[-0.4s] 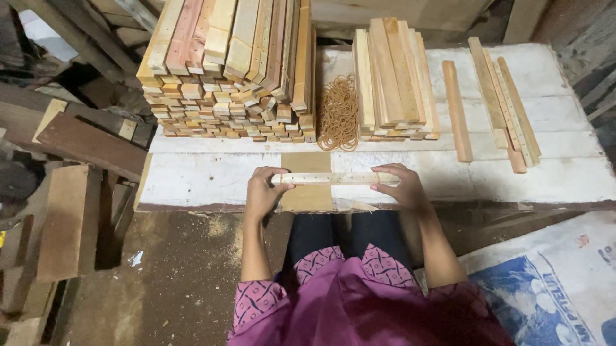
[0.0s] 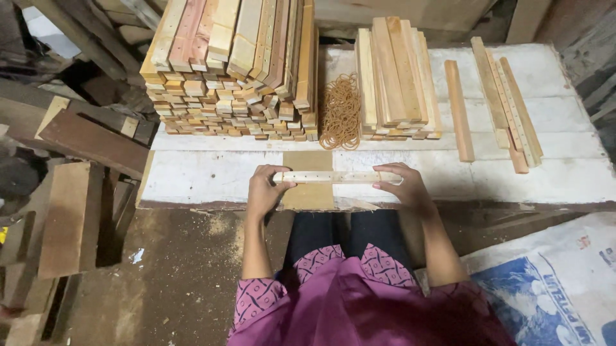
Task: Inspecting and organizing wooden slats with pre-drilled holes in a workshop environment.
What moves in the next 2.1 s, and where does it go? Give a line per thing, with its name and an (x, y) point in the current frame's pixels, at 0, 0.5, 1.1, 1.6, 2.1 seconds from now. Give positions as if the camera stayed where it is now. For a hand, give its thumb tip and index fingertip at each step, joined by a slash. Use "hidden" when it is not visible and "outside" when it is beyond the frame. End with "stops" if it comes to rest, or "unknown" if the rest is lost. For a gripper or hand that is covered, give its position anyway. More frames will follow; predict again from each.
banded bundle of pale drilled wooden slats: (338, 177) (336, 178) (328, 179) (201, 123) (213, 3)
left hand: (296, 186)/(288, 173) (294, 186)/(288, 172) (296, 182)/(263, 166) (267, 167)/(217, 149) (228, 32)/(217, 20)
right hand: (375, 190)/(376, 169) (375, 189)/(374, 170) (373, 200)/(379, 186) (334, 167)/(317, 146) (263, 26)/(289, 5)

